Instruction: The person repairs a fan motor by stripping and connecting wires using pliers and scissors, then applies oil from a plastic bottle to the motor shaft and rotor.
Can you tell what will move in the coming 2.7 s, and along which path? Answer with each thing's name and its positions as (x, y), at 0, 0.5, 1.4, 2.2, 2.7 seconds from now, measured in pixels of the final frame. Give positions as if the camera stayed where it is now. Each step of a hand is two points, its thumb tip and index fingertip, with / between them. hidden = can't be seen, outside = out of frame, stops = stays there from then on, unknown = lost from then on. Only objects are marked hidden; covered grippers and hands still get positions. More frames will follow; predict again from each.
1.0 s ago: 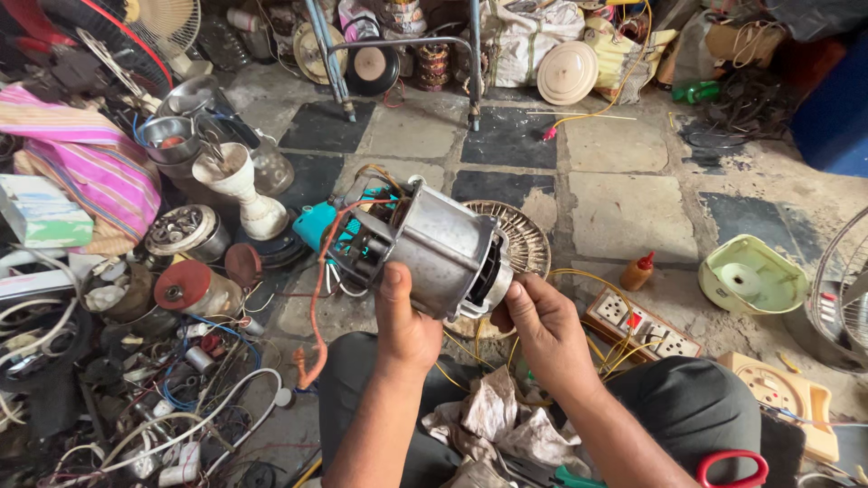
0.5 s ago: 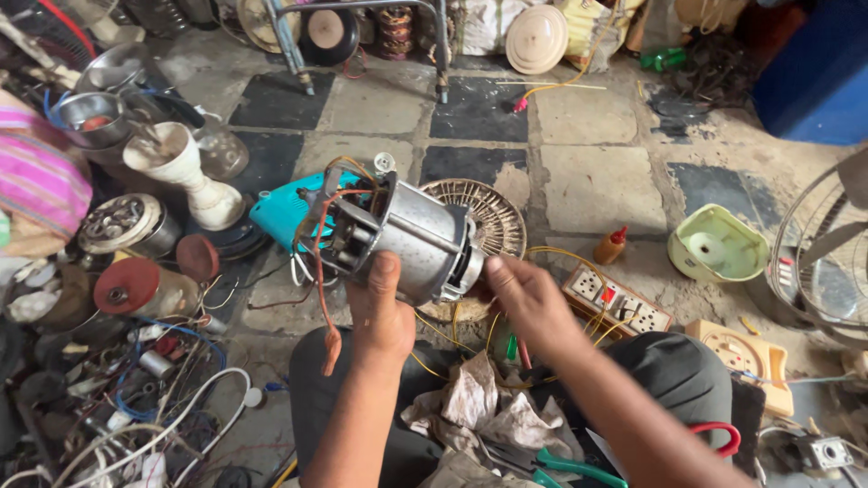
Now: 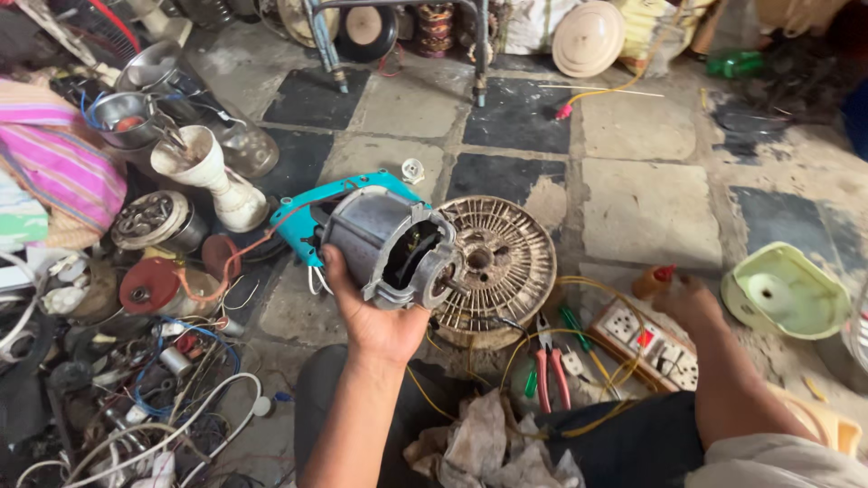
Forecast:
silver metal fan motor: (391, 247) (412, 243) (408, 270) (410, 266) (423, 277)
plastic oil bottle with red nozzle: (652, 282) (662, 214) (496, 227) (566, 243) (517, 268)
left hand: (321, 250)/(385, 214) (347, 246)/(412, 212) (340, 275)/(408, 237) (375, 272)/(401, 239) (393, 281)/(403, 238)
right hand: (648, 299)/(681, 270) (655, 206)/(670, 194) (537, 232)/(482, 206) (559, 263)/(574, 212) (552, 270)/(524, 240)

